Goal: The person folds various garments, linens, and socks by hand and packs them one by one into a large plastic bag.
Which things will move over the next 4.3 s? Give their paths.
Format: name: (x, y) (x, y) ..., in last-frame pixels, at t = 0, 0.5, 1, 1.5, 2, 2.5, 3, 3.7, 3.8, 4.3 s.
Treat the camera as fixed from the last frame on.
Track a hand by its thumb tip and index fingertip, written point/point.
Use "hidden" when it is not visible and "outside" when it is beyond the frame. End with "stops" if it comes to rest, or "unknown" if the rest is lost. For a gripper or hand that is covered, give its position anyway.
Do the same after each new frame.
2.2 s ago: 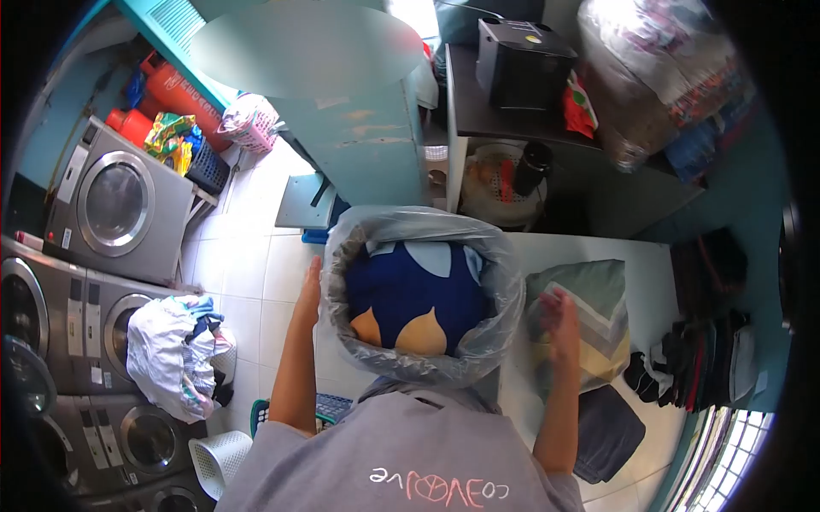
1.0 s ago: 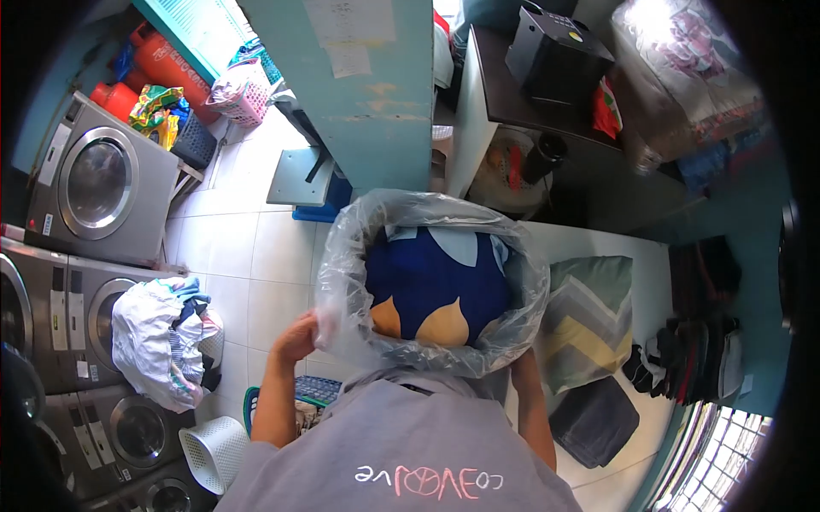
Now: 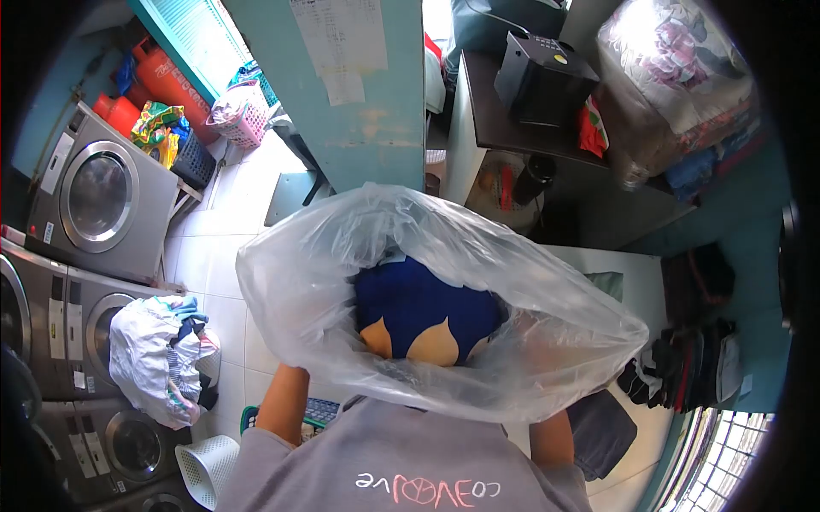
large clear plastic bag: (433, 305) (428, 314) (463, 281) (444, 292) (435, 296) (431, 303) (428, 317) (431, 313) (425, 315) (447, 277)
left hand: (281, 266)/(296, 245) (315, 318)/(322, 303) (347, 298)/(352, 296) (343, 242)/(346, 240) (366, 208)/(364, 202) (352, 238)/(349, 227) (348, 252)/(340, 234) (361, 267)/(344, 234) (356, 293)/(340, 258) (347, 287)/(339, 258)
right hand: (588, 324)/(567, 298) (530, 362)/(520, 337) (530, 343)/(530, 323) (530, 281)/(530, 267) (513, 256)/(512, 250) (517, 236)/(528, 241) (517, 271)/(521, 266) (535, 298)/(538, 288) (523, 305)/(526, 297) (561, 304)/(562, 299)

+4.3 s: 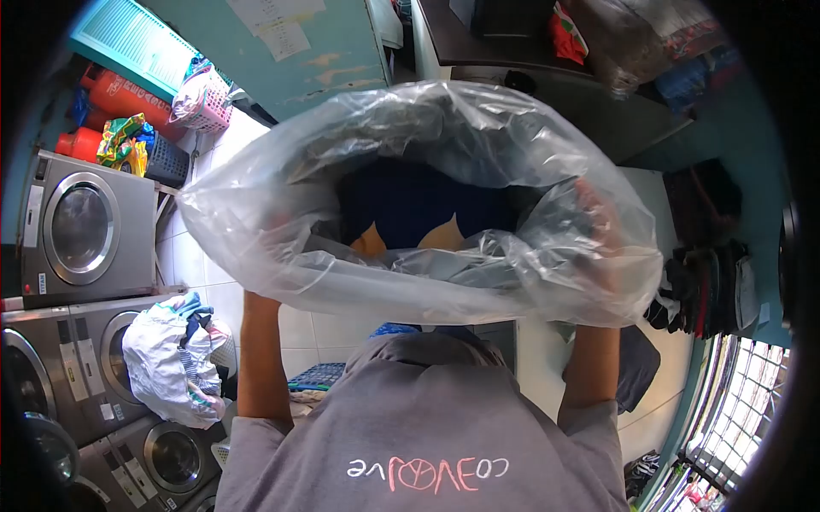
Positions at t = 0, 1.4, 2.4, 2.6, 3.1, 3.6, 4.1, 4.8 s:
large clear plastic bag: (429, 207) (413, 246) (450, 249) (456, 255) (465, 248) (455, 255) (494, 262) (463, 263)
left hand: (323, 241)/(310, 212) (313, 292)/(309, 262) (257, 249)/(270, 225) (437, 284)/(459, 262) (473, 238)/(484, 224) (367, 347)/(376, 292) (461, 298)/(475, 261) (404, 201)/(428, 158)
right hand: (565, 223)/(565, 218) (485, 228)/(443, 208) (439, 370)/(426, 331) (425, 380)/(414, 334) (431, 384)/(414, 339) (472, 414)/(452, 380) (668, 319)/(663, 308) (613, 269)/(601, 267)

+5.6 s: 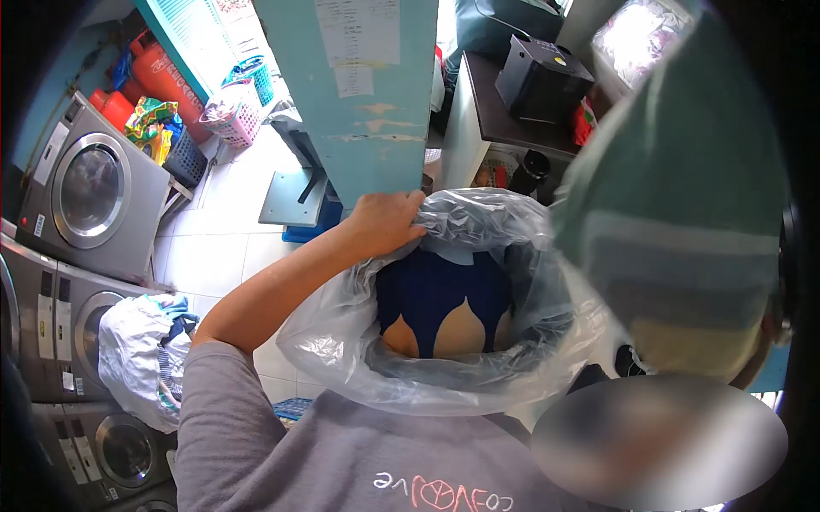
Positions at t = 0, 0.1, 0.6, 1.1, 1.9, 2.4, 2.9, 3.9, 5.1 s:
large clear plastic bag: (442, 305) (381, 320) (404, 332) (414, 323) (479, 278) (463, 284) (465, 276) (461, 275) (448, 283)
green pillow with gray and yellow stripes: (673, 218) (599, 214) (455, 269) (465, 264) (478, 280) (485, 278) (454, 285) (462, 271) (437, 268)
left hand: (421, 231)/(417, 201) (419, 232)/(416, 204) (405, 229)/(410, 202) (409, 220)/(410, 200) (450, 195)/(462, 170) (508, 290)/(532, 256) (503, 304)/(503, 259) (469, 334)/(499, 326) (354, 304)/(346, 275)
right hand: (704, 329)/(698, 309) (673, 316)/(664, 295) (527, 264)/(520, 254) (413, 300)/(411, 225) (462, 282)/(456, 259) (529, 266)/(540, 244) (543, 232)/(543, 234) (542, 317)/(538, 329) (417, 345)/(398, 341)

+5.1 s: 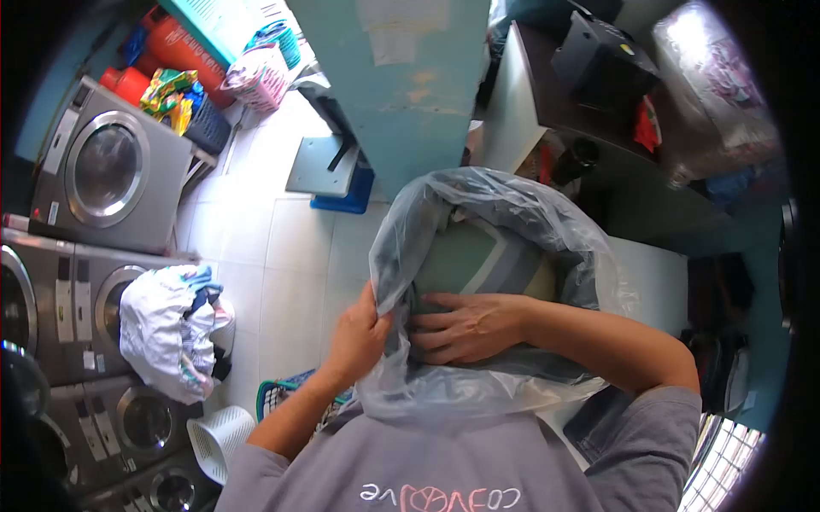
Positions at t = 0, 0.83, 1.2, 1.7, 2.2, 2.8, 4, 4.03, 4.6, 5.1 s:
large clear plastic bag: (493, 294) (481, 287) (491, 294) (487, 294) (488, 292) (480, 283) (475, 274) stops
green pillow with gray and yellow stripes: (484, 282) (491, 296) (495, 296) (492, 294) (494, 283) (502, 295) stops
folded dark gray towel: (596, 420) (596, 420) (596, 420) (596, 420) (596, 420) (596, 420) (621, 427) (624, 429) (629, 433) (629, 433)
black and white sock bundle: (651, 378) (651, 378) (651, 378) (651, 378) (651, 378) (651, 378) (651, 378) (651, 378) (643, 371) (604, 400)
black and white sock bundle: (665, 377) (665, 377) (665, 377) (665, 377) (665, 377) (665, 377) (665, 377) (665, 377) (664, 377) (629, 361)
gray sock bundle: (680, 358) (680, 358) (680, 358) (680, 358) (680, 358) (680, 358) (680, 358) (680, 358) (679, 357) (620, 334)
left hand: (388, 311)/(381, 277) (442, 212)/(424, 186) (453, 197)/(441, 196) (440, 194)/(432, 187) (446, 181)/(438, 173) (532, 256)/(566, 230) (490, 341)/(523, 282) (489, 343)/(520, 281) (483, 339)/(518, 277) (468, 346)/(508, 278)
right hand: (453, 359)/(433, 353) (470, 256)/(455, 230) (441, 240)/(435, 222) (513, 243)/(523, 232) (450, 352)/(433, 330) (566, 259)/(569, 242) (589, 426)/(617, 419) (594, 428)/(620, 421) (661, 361)/(676, 360) (608, 359)/(623, 347)

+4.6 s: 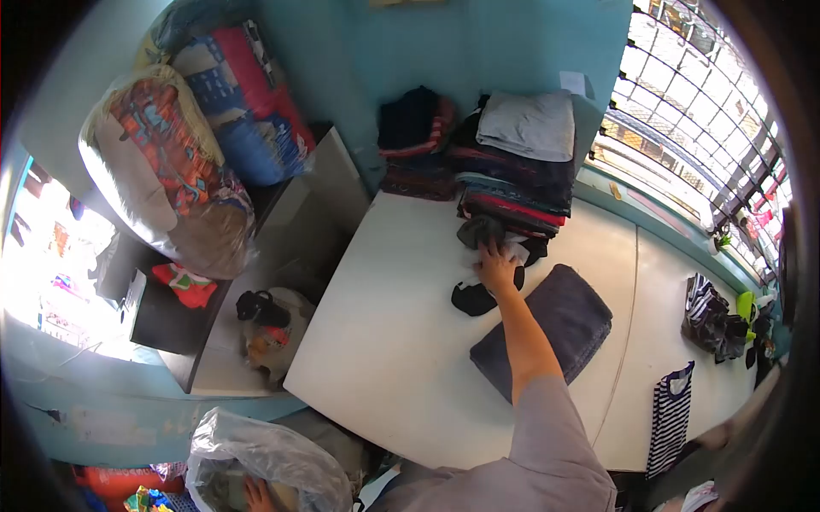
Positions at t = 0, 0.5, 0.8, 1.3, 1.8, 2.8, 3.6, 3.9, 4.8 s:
black and white sock bundle: (480, 294) (465, 388) (463, 406) (369, 448) outside outside stops
black and white sock bundle: (504, 256) (430, 346) (417, 365) (407, 389) (407, 389) (357, 360) outside (198, 492) (205, 497)
gray sock bundle: (479, 233) (389, 358) (365, 393) stops
left hand: outside/(257, 476) outside/(260, 478) outside/(260, 477) outside/(255, 491) outside outside outside outside/(203, 511) (214, 511)/(206, 510)
right hand: (475, 266)/(481, 239) (409, 380)/(401, 360) (432, 363)/(440, 341) (361, 462)/(371, 428) outside/(278, 511) (372, 376)/(361, 360) (193, 503)/(185, 485) (181, 474)/(183, 460) (173, 465)/(189, 463)

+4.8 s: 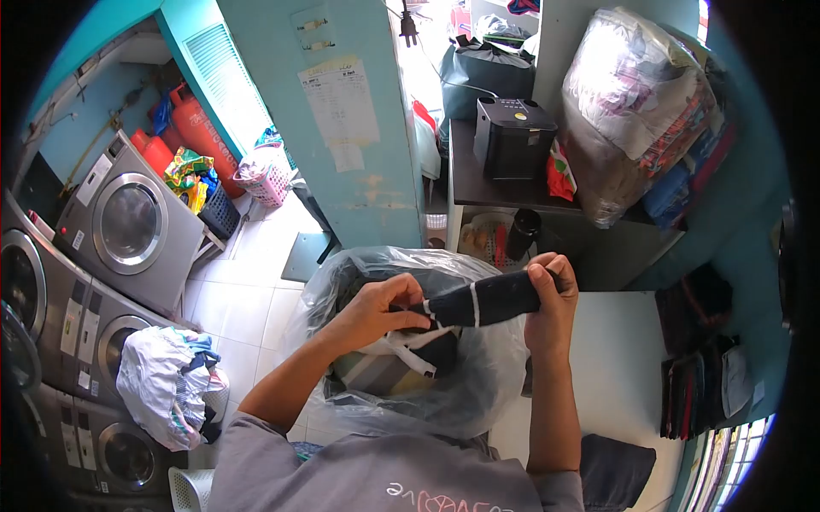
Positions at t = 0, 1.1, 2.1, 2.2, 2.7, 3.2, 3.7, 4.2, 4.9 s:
black and white sock bundle: (413, 346) (413, 346) (413, 346) (413, 346) (413, 346) (411, 335) (409, 325) (407, 315) (393, 315)
black and white sock bundle: (471, 307) (454, 313) (434, 301) (421, 300) (390, 340) (388, 347) (403, 363) (400, 362) (413, 371)
left hand: (424, 315)/(411, 300) (408, 322)/(408, 311) (367, 288)/(364, 259) (340, 270)/(340, 246) (360, 330)/(353, 297) (372, 332)/(367, 306) (364, 353)/(355, 341) (392, 328)/(398, 293) (434, 382)/(461, 345)
right hand: (533, 266)/(545, 286) (519, 272)/(526, 270) (537, 269)/(543, 282) (517, 283)/(523, 290) (432, 354)/(428, 330) (438, 348)/(434, 329) (443, 352)/(444, 338) (455, 291)/(453, 262) (477, 308)/(481, 270)

